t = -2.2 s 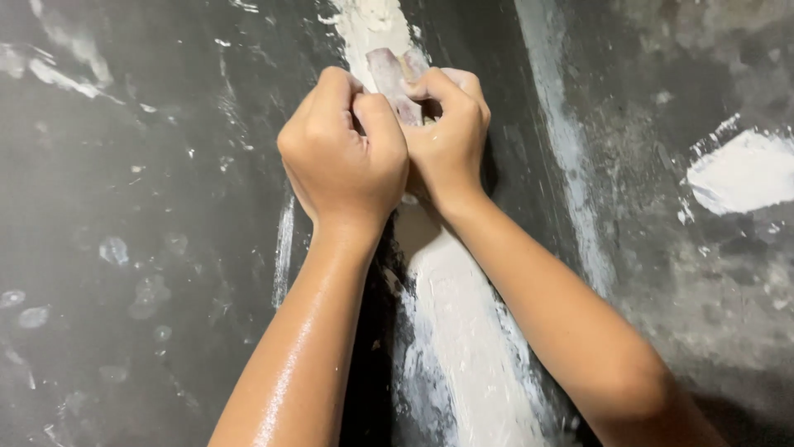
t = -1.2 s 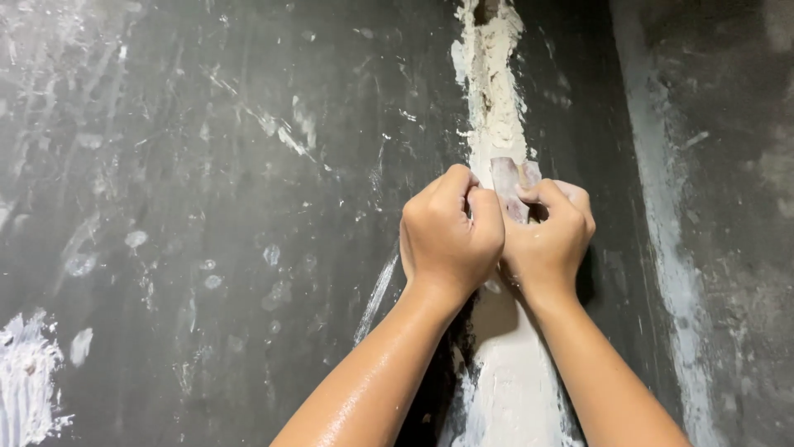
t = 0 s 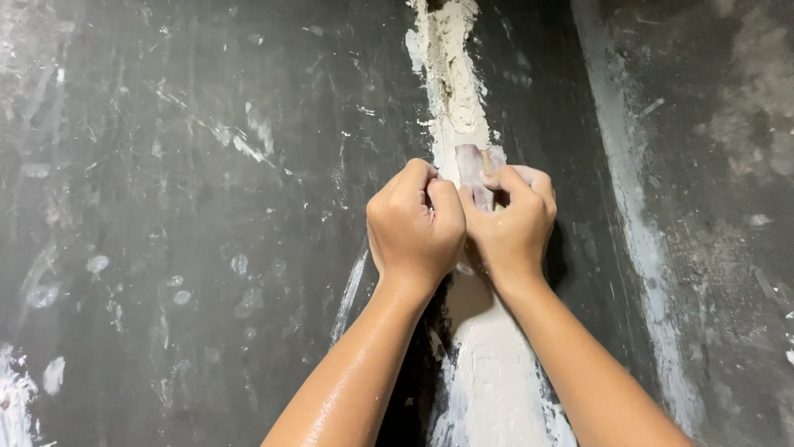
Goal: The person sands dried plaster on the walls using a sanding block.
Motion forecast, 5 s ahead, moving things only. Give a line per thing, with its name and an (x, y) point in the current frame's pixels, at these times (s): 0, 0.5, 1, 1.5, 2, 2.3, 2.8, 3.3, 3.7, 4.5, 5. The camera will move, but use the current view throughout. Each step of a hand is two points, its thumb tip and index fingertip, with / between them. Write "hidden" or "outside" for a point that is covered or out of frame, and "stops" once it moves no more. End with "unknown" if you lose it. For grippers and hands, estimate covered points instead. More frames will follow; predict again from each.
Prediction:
sanding block wrapped in sandpaper: (481, 178) (478, 182) (479, 198) (482, 207) (489, 207) (486, 202) (491, 207) (495, 218) (548, 194) (526, 215) (534, 182)
right hand: (463, 194)/(487, 184) (459, 202)/(483, 190) (461, 215)/(486, 199) (468, 223)/(484, 208) (473, 221)/(495, 209) (471, 213)/(492, 203) (478, 226)/(499, 215) (476, 235)/(501, 221) (531, 208)/(552, 199) (510, 221)/(531, 212) (517, 200)/(538, 196)

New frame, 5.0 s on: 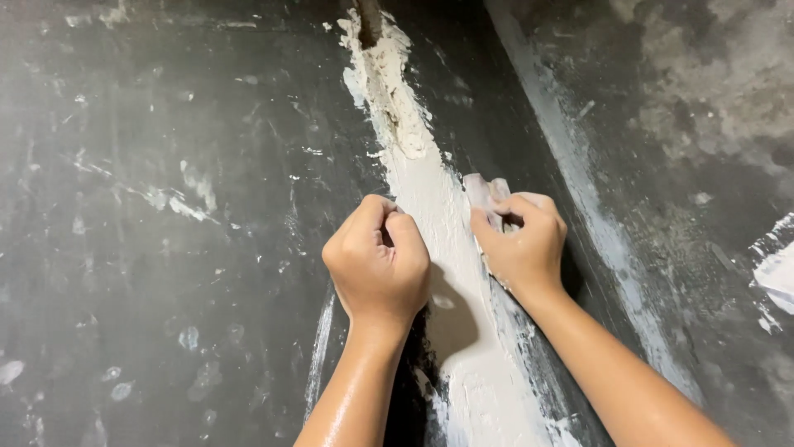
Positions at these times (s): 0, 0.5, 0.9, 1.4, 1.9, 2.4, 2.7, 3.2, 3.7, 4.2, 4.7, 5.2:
sanding block wrapped in sandpaper: (491, 205) (487, 200) (481, 192) (483, 205) (492, 205) (500, 225) (512, 267) (500, 235) (537, 311) (550, 305) (523, 271) (515, 246)
left hand: (391, 216)/(399, 224) (394, 222)/(401, 229) (399, 224)/(407, 233) (399, 219)/(408, 230) (405, 220)/(413, 232) (401, 229)/(410, 239) (404, 232)/(413, 241) (401, 232)/(415, 239) (394, 241)/(412, 247) (394, 235)/(409, 242) (394, 236)/(410, 242) (408, 232)/(419, 237)
right hand: (479, 224)/(498, 217) (475, 217)/(495, 212) (477, 216)/(494, 209) (476, 228)/(494, 217) (481, 224)/(499, 212) (490, 248)/(505, 234) (500, 279)/(516, 265) (491, 252)/(507, 242) (522, 325)/(537, 311) (539, 312)/(549, 302) (518, 283)/(527, 264) (506, 256)/(519, 236)

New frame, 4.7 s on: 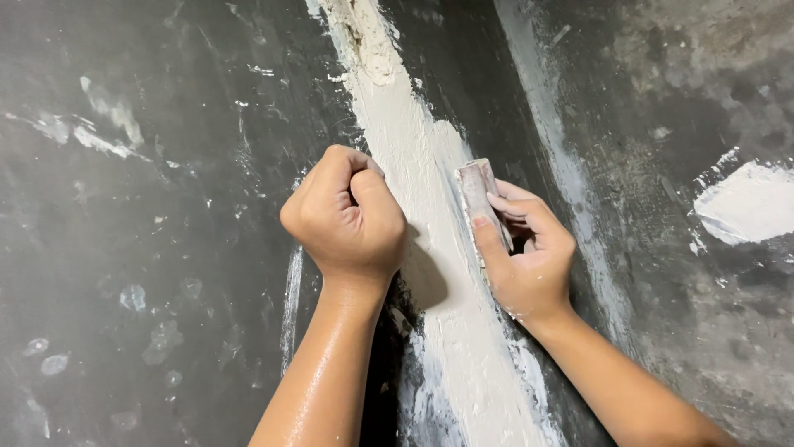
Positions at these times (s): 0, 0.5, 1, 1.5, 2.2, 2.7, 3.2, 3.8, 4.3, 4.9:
sanding block wrapped in sandpaper: (484, 207) (476, 182) (470, 172) (471, 190) (469, 189) (464, 193) (470, 190) (472, 193) (468, 208) (479, 207)
left hand: (349, 173)/(368, 179) (365, 167)/(378, 173) (345, 168)/(368, 175) (344, 189)/(370, 196) (355, 187)/(377, 193) (355, 188)/(374, 194) (357, 190)/(373, 197) (374, 176)/(369, 212) (377, 182)/(369, 220) (374, 186)/(367, 223)
right hand: (479, 220)/(489, 200) (467, 193)/(480, 171) (459, 186)/(474, 163) (456, 207)/(469, 177) (458, 208)/(471, 178) (458, 212)/(465, 185) (461, 206)/(471, 180) (457, 206)/(475, 182) (454, 221)/(466, 189) (467, 216)/(479, 185)

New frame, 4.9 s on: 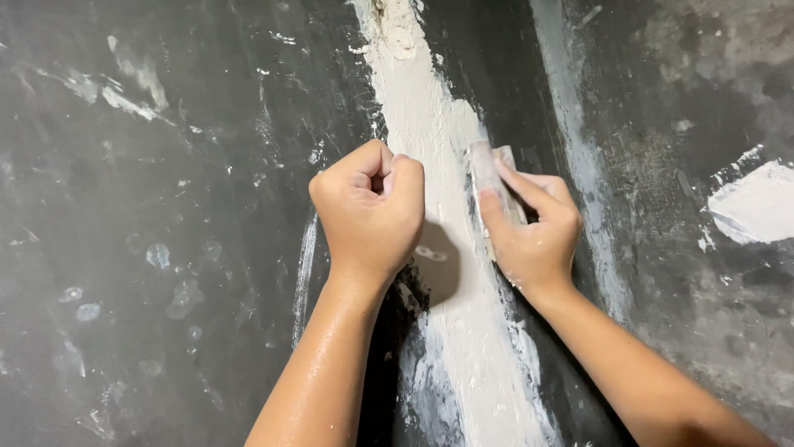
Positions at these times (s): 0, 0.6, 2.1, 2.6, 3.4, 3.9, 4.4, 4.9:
sanding block wrapped in sandpaper: (498, 187) (490, 190) (506, 171) (500, 152) (490, 177) (495, 165) (489, 167) (487, 187)
left hand: (399, 160)/(390, 196) (402, 158)/(392, 194) outside/(402, 446) unknown
right hand: (485, 196)/(499, 166) (476, 207)/(491, 177) (484, 182)/(501, 153) (481, 169)/(497, 139) (477, 191)/(491, 160) (481, 180)/(496, 151) (477, 183)/(493, 152) (472, 206)/(486, 174)

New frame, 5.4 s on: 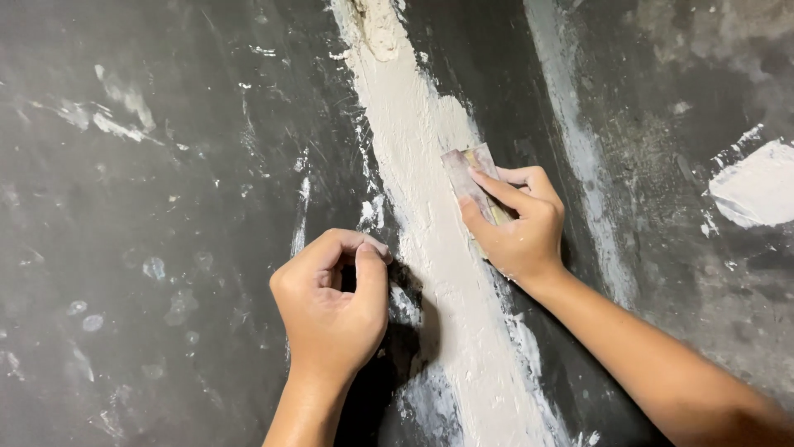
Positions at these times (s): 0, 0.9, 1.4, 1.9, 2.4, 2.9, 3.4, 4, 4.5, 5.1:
sanding block wrapped in sandpaper: (478, 185) (479, 152) (479, 180) (482, 178) (476, 159) (454, 149) (462, 174) (473, 215) (474, 254) (481, 280)
left hand: (366, 243)/(377, 249) (316, 201)/(268, 122) (317, 204)/(273, 126) (324, 204)/(290, 128) (329, 205)/(294, 129) (341, 197)/(309, 122) (339, 197)/(308, 122) (341, 201)/(314, 132) (337, 204)/(314, 136) (338, 211)/(317, 145)
right hand: (466, 201)/(475, 171) (471, 169)/(487, 138) (465, 196)/(480, 166) (473, 193)/(486, 163) (458, 177)/(476, 144) (443, 170)/(458, 136) (453, 199)/(470, 164) (460, 237)/(476, 200) (463, 277)/(476, 240) (463, 296)/(476, 257)

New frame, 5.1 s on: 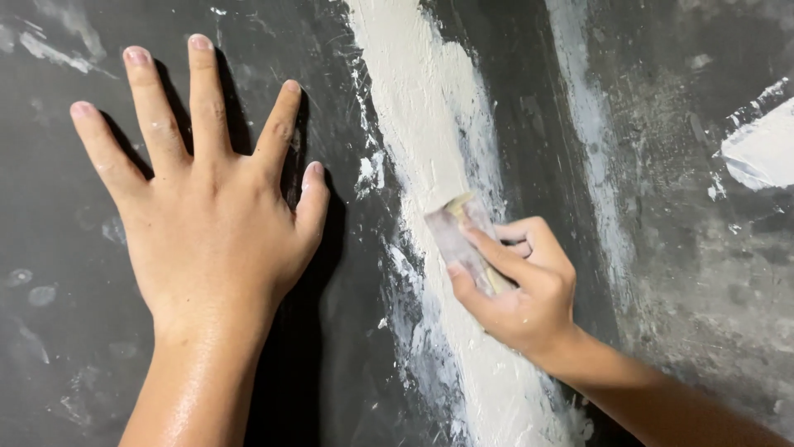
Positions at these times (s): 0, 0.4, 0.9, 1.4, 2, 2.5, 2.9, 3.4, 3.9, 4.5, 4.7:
sanding block wrapped in sandpaper: (471, 245) (459, 266) (459, 264) (455, 251) (485, 254) (482, 221) (470, 232) (483, 232) (482, 213) (473, 167) (473, 227)
left hand: (311, 163)/(283, 81) (309, 158)/(283, 76) (311, 159)/(282, 76) (315, 174)/(292, 92) (329, 190)/(302, 109) (334, 192)/(310, 112) (339, 193)/(316, 124) (341, 198)/(320, 126) (341, 194)/(318, 119) (341, 198)/(321, 120) (340, 201)/(320, 124)
right hand: (452, 261)/(467, 219) (444, 288)/(459, 245) (442, 287)/(460, 246) (437, 277)/(453, 232) (469, 270)/(485, 229) (467, 235)/(482, 193) (460, 247)/(469, 204) (468, 247)/(484, 203) (463, 229)/(481, 186) (453, 197)/(474, 153) (456, 255)/(472, 209)

